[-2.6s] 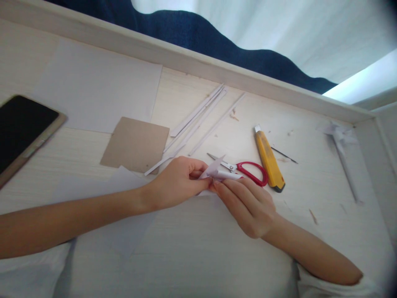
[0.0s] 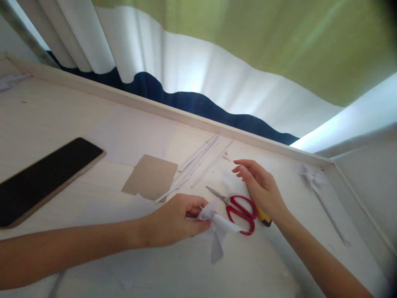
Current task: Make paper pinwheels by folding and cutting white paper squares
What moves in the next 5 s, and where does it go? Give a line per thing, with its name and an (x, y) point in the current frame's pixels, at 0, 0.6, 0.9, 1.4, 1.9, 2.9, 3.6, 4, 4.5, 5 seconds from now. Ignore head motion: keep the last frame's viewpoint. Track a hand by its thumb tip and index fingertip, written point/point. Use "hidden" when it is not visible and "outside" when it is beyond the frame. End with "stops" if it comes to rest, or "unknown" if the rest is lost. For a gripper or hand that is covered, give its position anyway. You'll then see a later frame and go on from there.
white paper pinwheel head: (215, 225) (208, 216) (206, 202) (199, 253) (200, 238) (202, 203) (202, 212) (200, 216) (200, 228) (202, 222)
thin rolled white paper stick: (212, 165) (214, 167) (224, 156) (254, 188) (244, 203) (345, 206) hidden hidden (214, 193) (214, 193)
left hand: (213, 225)/(215, 224) (205, 217)/(208, 223) (197, 200)/(191, 195) (181, 239)/(174, 250) (183, 226)/(167, 220) (186, 200)/(184, 188) (184, 213)/(195, 199) (184, 212)/(197, 202) (188, 218)/(198, 216) (188, 212)/(197, 210)
right hand: (241, 169)/(234, 164) (229, 141)/(229, 140) (238, 128)/(234, 133) (230, 195)/(220, 188) (223, 207)/(210, 200) (260, 203)/(281, 173) unknown

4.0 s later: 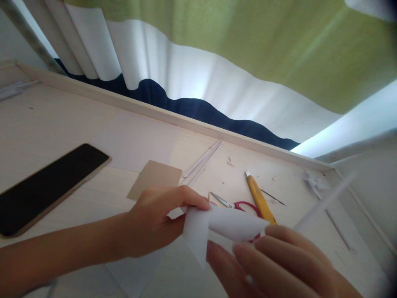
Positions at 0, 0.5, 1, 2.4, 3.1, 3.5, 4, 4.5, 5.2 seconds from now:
white paper pinwheel head: (212, 224) (214, 238) (216, 231) (215, 229) (212, 221) (212, 214) (213, 247) (215, 250) (211, 218)
thin rolled white paper stick: hidden (223, 201) (224, 201) (220, 206) (244, 206) (231, 202) (266, 206) (277, 207) (270, 203)
left hand: (195, 220)/(209, 211) (200, 226)/(212, 225) (201, 220)/(211, 219) (203, 227)/(209, 218) (201, 217)/(206, 212) (200, 211)/(205, 203) (209, 239)/(216, 233) (201, 235)/(218, 238) (200, 215)/(204, 202)

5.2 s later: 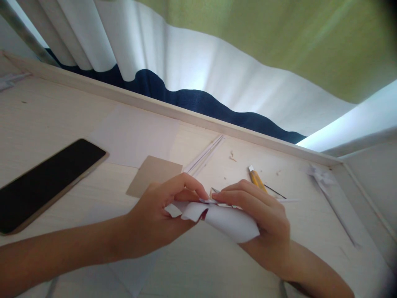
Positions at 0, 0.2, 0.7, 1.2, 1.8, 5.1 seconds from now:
white paper pinwheel head: (212, 217) (211, 209) (206, 192) (207, 188) (206, 189) (206, 221)
left hand: (200, 214)/(204, 201) (206, 208)/(205, 198) (206, 198)/(201, 188) (206, 196)/(203, 186) (203, 197)/(204, 192) (201, 229)/(207, 228)
right hand: (220, 217)/(213, 202) (220, 214)/(213, 201) (211, 224)/(215, 178) (221, 204)/(222, 172) (220, 197)/(216, 184) unknown

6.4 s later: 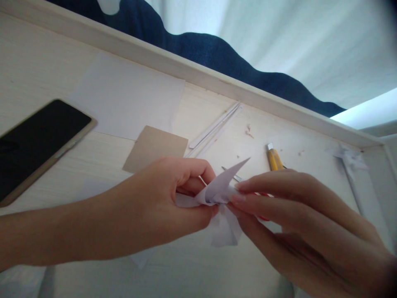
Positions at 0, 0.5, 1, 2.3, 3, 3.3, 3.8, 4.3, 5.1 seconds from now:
white paper pinwheel head: (220, 199) (218, 197) (217, 190) (259, 217) hidden hidden hidden hidden hidden
thin rolled white paper stick: hidden hidden hidden hidden (280, 234) (288, 216) (300, 198) (301, 194) (329, 190)
left hand: (219, 209)/(222, 209) (219, 210)/(221, 210) (220, 202)/(232, 194) (229, 184)/(240, 179) (229, 155)/(225, 152) (243, 147)/(234, 141) (249, 142)/(240, 136) (271, 143)/(249, 137) (44, 37)/(61, 11)
right hand: (243, 224)/(236, 204) (242, 223)/(237, 213) (243, 203)/(232, 200) (250, 232)/(231, 196) (247, 205)/(242, 196) (260, 203)/(254, 198) (291, 200)/(287, 198) (296, 198)/(288, 195) (327, 200)/(323, 194)

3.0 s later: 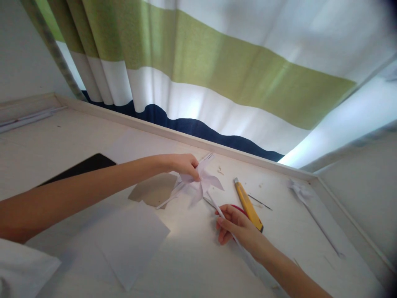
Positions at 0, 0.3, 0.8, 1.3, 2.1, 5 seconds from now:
white paper pinwheel head: (201, 181) (212, 176) (223, 172) (228, 173) (262, 171) (269, 193)
thin rolled white paper stick: (225, 219) (234, 213) (246, 205) (249, 204) (276, 207) (312, 219)
left hand: (200, 181)/(199, 180) (208, 175)/(203, 173) (211, 173)/(208, 171) (220, 172)/(213, 171) (132, 137)/(141, 133) (175, 167)/(176, 160)
right hand: (216, 217)/(217, 216) (226, 217)/(227, 218) (250, 216)/(250, 216) (254, 214)/(252, 215) (283, 219)/(281, 215) (311, 222)/(320, 220)

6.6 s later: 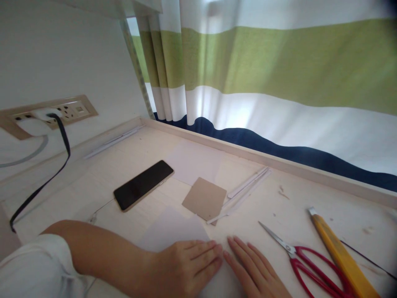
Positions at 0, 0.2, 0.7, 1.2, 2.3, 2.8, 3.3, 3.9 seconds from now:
white paper square: (208, 283) (204, 287) (200, 256) (229, 271) (259, 251) (252, 250) (248, 237) (250, 250)
left hand: outside/(224, 266) (206, 294)/(221, 272) outside outside (235, 273)/outside (242, 268)/(246, 265) (246, 245)/(243, 219) (250, 259)/(247, 236)
right hand: (241, 278)/(225, 255) (240, 278)/(226, 255) (250, 291)/(240, 252) (258, 276)/(251, 243) (272, 231)/(264, 210) (263, 239)/(259, 228) (267, 285)/(261, 231) (260, 259)/(256, 232)

